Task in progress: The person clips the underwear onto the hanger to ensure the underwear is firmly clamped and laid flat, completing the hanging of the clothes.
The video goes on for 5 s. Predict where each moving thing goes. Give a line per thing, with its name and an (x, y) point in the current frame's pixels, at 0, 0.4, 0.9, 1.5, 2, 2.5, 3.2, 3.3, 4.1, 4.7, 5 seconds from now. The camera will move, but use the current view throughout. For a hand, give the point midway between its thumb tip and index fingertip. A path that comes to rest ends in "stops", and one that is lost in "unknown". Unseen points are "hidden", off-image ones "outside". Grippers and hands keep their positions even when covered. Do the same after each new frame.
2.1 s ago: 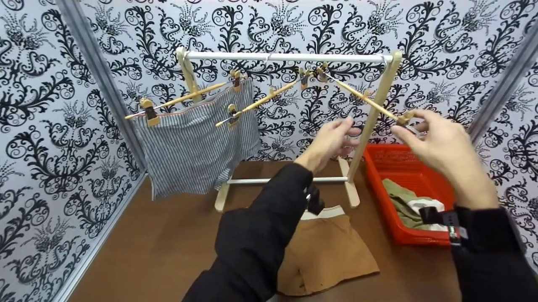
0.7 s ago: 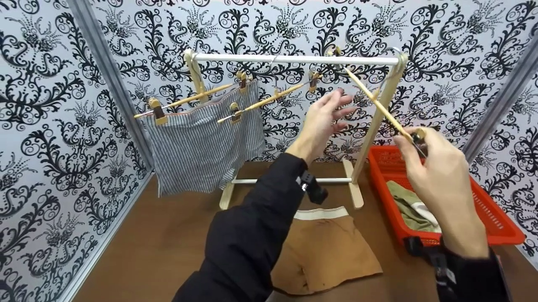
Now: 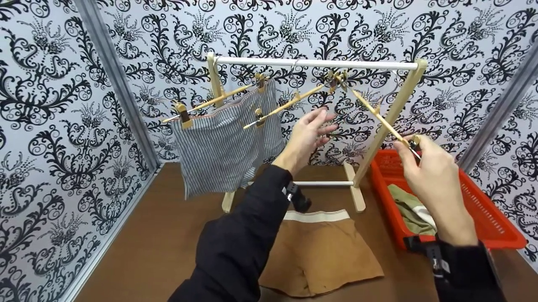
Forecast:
wooden clip hanger: (377, 115) (381, 134) (367, 158) (310, 196) (311, 200) (315, 193) (314, 188) (313, 188) (304, 205) (301, 208) (300, 209)
left hand: (327, 113) (311, 140) (291, 188) (265, 186) (259, 184) (258, 184) (260, 184) (260, 185) (259, 206) stops
right hand: (400, 147) (405, 166) (388, 187) (348, 214) (354, 218) (361, 199) (354, 186) (352, 187) (339, 201) (338, 208) (337, 209)

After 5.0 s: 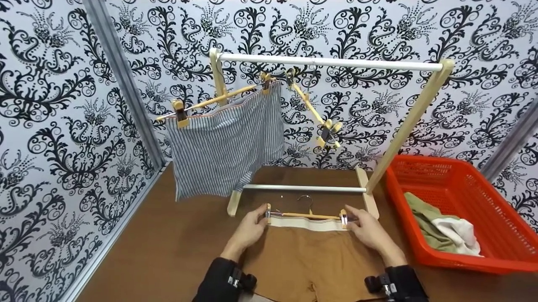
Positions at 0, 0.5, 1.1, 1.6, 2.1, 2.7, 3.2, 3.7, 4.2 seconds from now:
brown underwear with white waistband: (313, 258) (313, 258) (310, 258) (311, 260) (310, 260) (307, 260) (302, 264) (298, 266) (294, 265)
left hand: (269, 214) (275, 233) (277, 236) (275, 248) (274, 240) (269, 228) (263, 232) stops
right hand: (349, 217) (343, 221) (336, 233) (336, 239) (337, 239) (320, 214) (276, 222) (272, 219) (270, 215)

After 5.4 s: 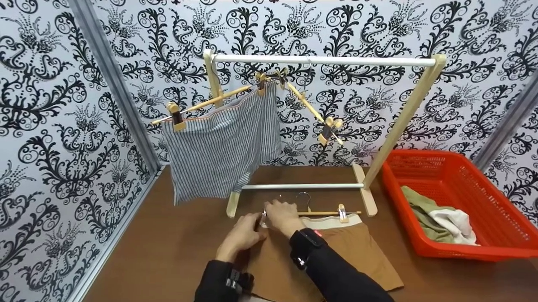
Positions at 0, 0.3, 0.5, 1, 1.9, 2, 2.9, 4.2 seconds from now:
wooden clip hanger: (308, 213) (311, 216) (314, 217) (316, 214) (318, 213) stops
brown underwear with white waistband: (335, 245) (337, 247) (340, 249) (298, 254) stops

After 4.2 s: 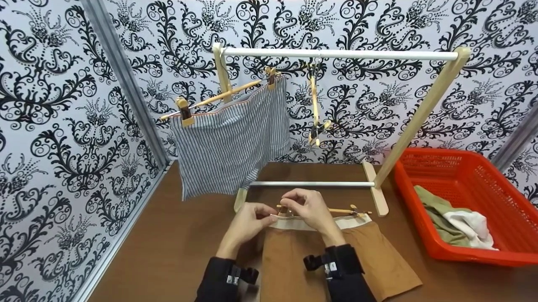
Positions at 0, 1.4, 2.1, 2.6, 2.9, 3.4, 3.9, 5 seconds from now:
wooden clip hanger: (330, 211) (329, 209) (327, 210) (327, 211) (334, 210) (308, 215) (314, 213) (314, 213)
brown underwear with white waistband: (308, 249) (307, 249) (307, 248) (307, 249) (309, 248) (311, 256) stops
left hand: (279, 219) (277, 220) (276, 213) (274, 212) (272, 212) (268, 218) stops
right hand: (283, 204) (282, 202) (280, 205) (277, 205) (284, 197) (323, 195) (356, 204) (360, 224)

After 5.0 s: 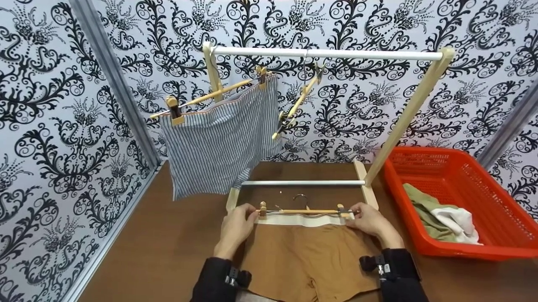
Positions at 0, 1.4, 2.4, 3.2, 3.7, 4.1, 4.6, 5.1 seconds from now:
brown underwear with white waistband: (307, 254) (330, 257) stops
left hand: (258, 215) (352, 211) (346, 211) (346, 214) (347, 206) (346, 202) stops

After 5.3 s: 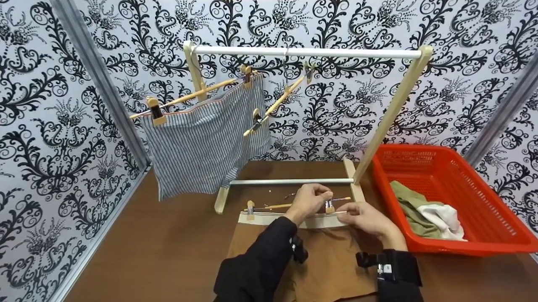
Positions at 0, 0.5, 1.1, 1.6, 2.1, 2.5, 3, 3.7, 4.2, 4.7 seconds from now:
brown underwear with white waistband: (317, 256) (316, 256) (317, 255) (316, 255) (316, 254) (315, 254) (310, 255) (302, 259) stops
left hand: (333, 196) (333, 195) (332, 195) (333, 197) (334, 199) (334, 199) (326, 205) (271, 202) (270, 214) (268, 217)
right hand: (338, 219) (339, 217) (339, 219) (340, 212) (342, 212) (346, 211) (347, 212) (327, 209) (325, 216) (325, 217)

